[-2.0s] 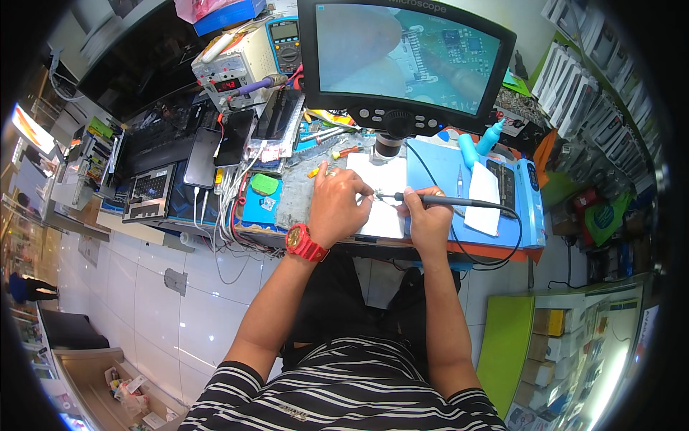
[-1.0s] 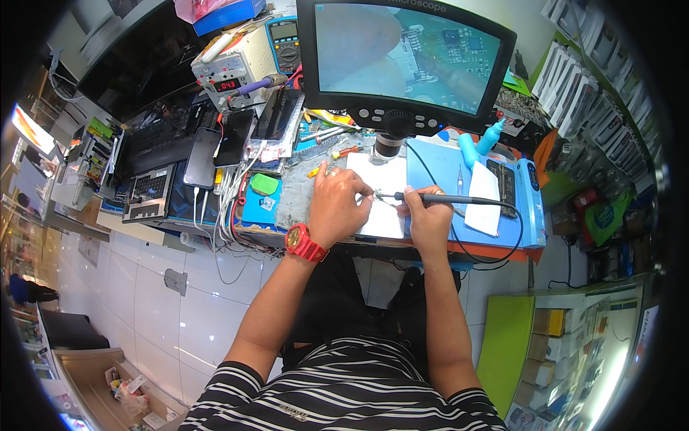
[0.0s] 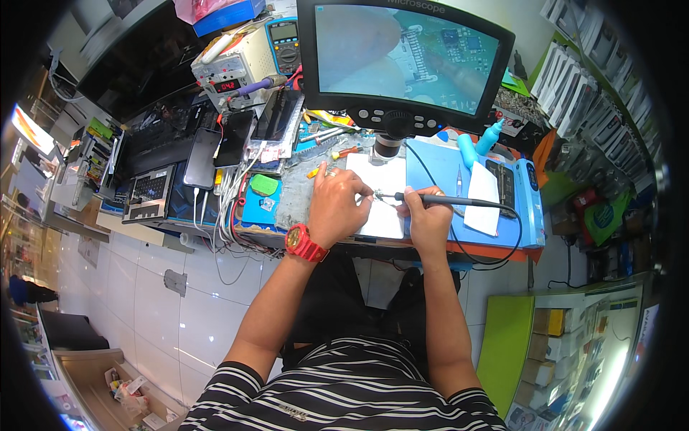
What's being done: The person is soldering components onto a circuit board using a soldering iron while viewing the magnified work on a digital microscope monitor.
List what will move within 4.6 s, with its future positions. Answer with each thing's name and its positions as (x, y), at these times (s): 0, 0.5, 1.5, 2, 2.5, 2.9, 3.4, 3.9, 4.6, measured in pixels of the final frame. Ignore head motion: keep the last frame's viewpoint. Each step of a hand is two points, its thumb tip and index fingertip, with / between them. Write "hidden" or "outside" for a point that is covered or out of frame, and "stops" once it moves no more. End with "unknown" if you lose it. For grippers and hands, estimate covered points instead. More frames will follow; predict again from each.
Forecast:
black soldering iron: (439, 199) (441, 200) (466, 177) hidden hidden hidden hidden hidden hidden
blue squeeze bottle with nozzle: (489, 138) (489, 138) (489, 138) (489, 138) (489, 138) (489, 138) (488, 132) (496, 170) (412, 215)
right hand: (407, 189)/(411, 198) (409, 189)/(412, 198) (441, 154)/(445, 153) (400, 63)/(407, 67) (388, 79)/(404, 72) (389, 169)/(391, 162) (475, 134)/(498, 130) (490, 181)/(502, 160) (419, 228)/(420, 206)

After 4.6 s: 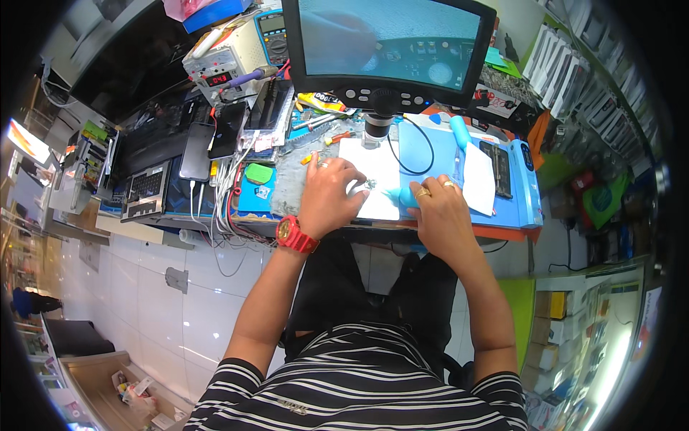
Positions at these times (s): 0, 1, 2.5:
blue squeeze bottle with nozzle: (407, 197) (410, 195) (449, 133)
folded white tissue: (479, 180) (479, 180) (477, 163)
right hand: (415, 210)/(415, 188) (417, 207)/(418, 184) (482, 184)/(483, 182)

